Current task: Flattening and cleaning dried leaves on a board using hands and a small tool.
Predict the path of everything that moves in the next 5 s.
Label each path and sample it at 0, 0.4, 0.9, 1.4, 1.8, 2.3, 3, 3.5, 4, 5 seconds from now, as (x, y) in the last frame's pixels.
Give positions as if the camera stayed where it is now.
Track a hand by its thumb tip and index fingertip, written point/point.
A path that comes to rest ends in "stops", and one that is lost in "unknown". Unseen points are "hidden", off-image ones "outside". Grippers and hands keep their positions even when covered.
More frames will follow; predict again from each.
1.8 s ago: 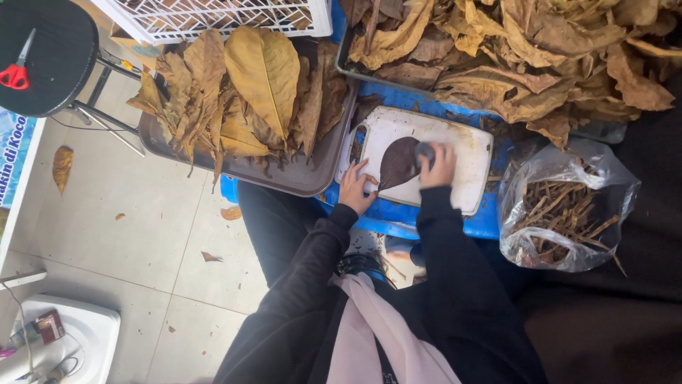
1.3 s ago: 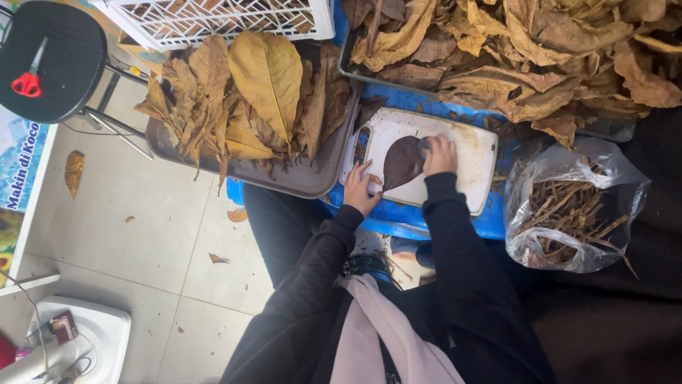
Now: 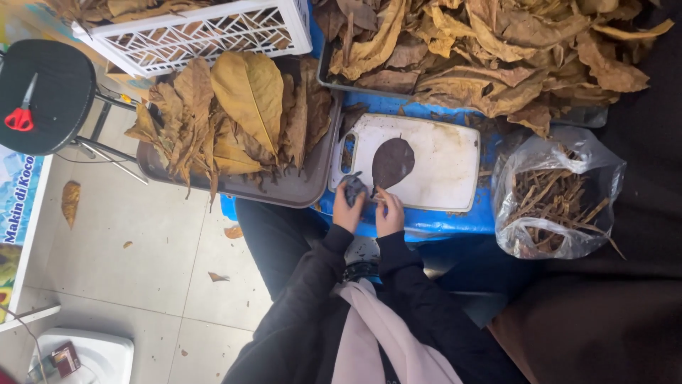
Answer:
small blue-grey cloth: (354, 188) (366, 182) (381, 177) (398, 184) (356, 142) (398, 172) (400, 173) (390, 159) (356, 146) (388, 152)
left hand: (366, 192)/(349, 179) (374, 190)/(362, 170) (393, 184)/(384, 174) (406, 193)/(399, 183) (365, 153)/(358, 142) (399, 183)/(393, 171) (402, 186)/(396, 172) (398, 172)/(391, 161) (366, 157)/(360, 148) (396, 161)/(381, 148)
right hand: (376, 201)/(377, 187) (383, 205)/(383, 195) (394, 207)/(394, 208) (405, 197)/(403, 201) (412, 192)/(411, 195) (412, 184)/(417, 188) stops

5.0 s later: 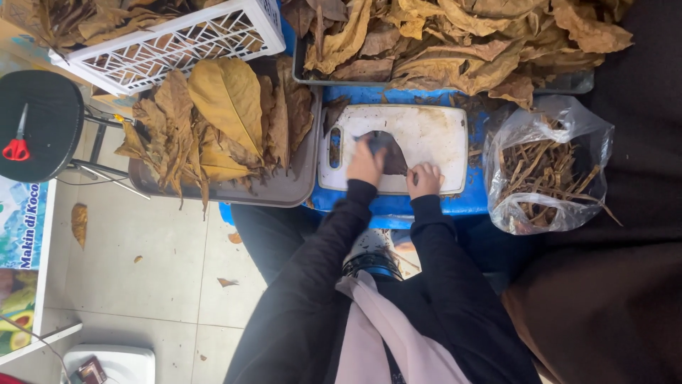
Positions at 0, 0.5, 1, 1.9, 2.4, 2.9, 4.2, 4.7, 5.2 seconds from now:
dark brown oval leaf: (385, 153) (382, 153) (382, 150) (383, 152) (382, 151) (387, 153) (401, 147) stops
small blue-grey cloth: (374, 143) (351, 135) (398, 162) (352, 131) (405, 166) (377, 141) (353, 166) (439, 178) (390, 174)
left hand: (383, 151)/(367, 139) (356, 145)/(342, 136) (395, 170)/(384, 160) (355, 141)/(344, 130) (400, 173)/(393, 160) (377, 156)/(369, 145) (353, 164)/(345, 162) (397, 184)/(384, 174) (380, 187)/(372, 185)
right hand: (407, 172)/(412, 175) (407, 171)/(413, 175) (410, 173)/(415, 175) (408, 171)/(415, 175) (411, 174)/(416, 174) (409, 171)/(414, 174) (385, 188)/(398, 174) (438, 188)/(450, 163) (392, 186)/(388, 172)

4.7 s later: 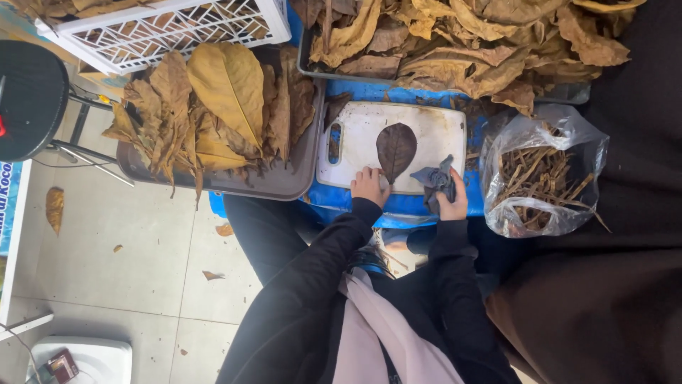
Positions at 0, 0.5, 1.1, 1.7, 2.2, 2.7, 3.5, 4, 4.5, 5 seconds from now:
dark brown oval leaf: (395, 149) (396, 153) (398, 161) (393, 164) (391, 162) stops
small blue-grey cloth: (436, 181) (388, 175) (440, 139) (428, 144) (406, 158) (380, 178) (400, 165) (378, 178) (405, 158) (429, 138)
left hand: (394, 185)/(381, 174) (377, 188)/(369, 185) (371, 189)/(367, 189) (363, 188)/(362, 189) stops
right hand: (435, 191)/(448, 167) (389, 187)/(385, 173) (433, 142)/(434, 140) (423, 151)/(422, 146) (402, 169)/(397, 162) (386, 179)/(377, 176) (399, 174)/(391, 164) (382, 185)/(374, 178) (402, 162)/(396, 153) (427, 147)/(421, 139)

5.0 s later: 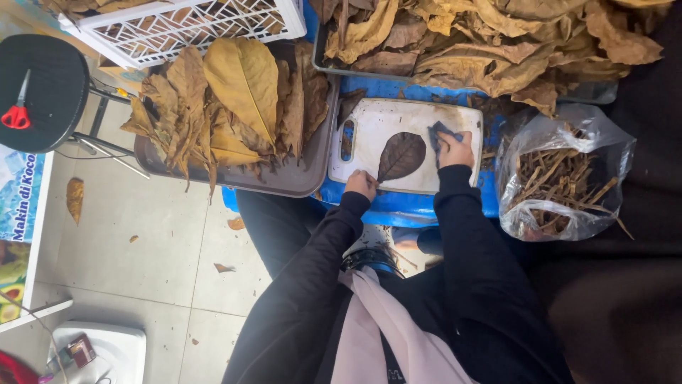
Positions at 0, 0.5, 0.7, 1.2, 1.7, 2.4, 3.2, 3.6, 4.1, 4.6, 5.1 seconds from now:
dark brown oval leaf: (402, 156) (402, 155) (404, 156) (406, 159) (403, 154) (386, 151) (382, 154) (388, 158) (388, 154) (386, 156) (394, 160)
small blue-grey cloth: (442, 137) (436, 135) (441, 139) (373, 182) (406, 170) (398, 165) (401, 173) (357, 131) (377, 156) (414, 170) (382, 143)
left hand: (375, 184)/(372, 184) (375, 182)/(373, 182) (378, 182)/(376, 184) (383, 183)/(367, 173) (405, 181)/(401, 164) (395, 172)/(387, 157) (400, 181)/(392, 166) (360, 140)/(349, 129) (385, 164)/(375, 151) (409, 175)/(401, 163) (383, 153)/(372, 140)
right hand: (440, 146)/(435, 138) (434, 148)/(428, 138) (441, 137)/(442, 129) (402, 191)/(404, 186) (400, 197)/(392, 197) (408, 182)/(411, 185) (408, 182)/(412, 184) (408, 180)/(413, 188) (408, 181)/(415, 187) (409, 184)/(418, 191) (411, 183)/(418, 192)

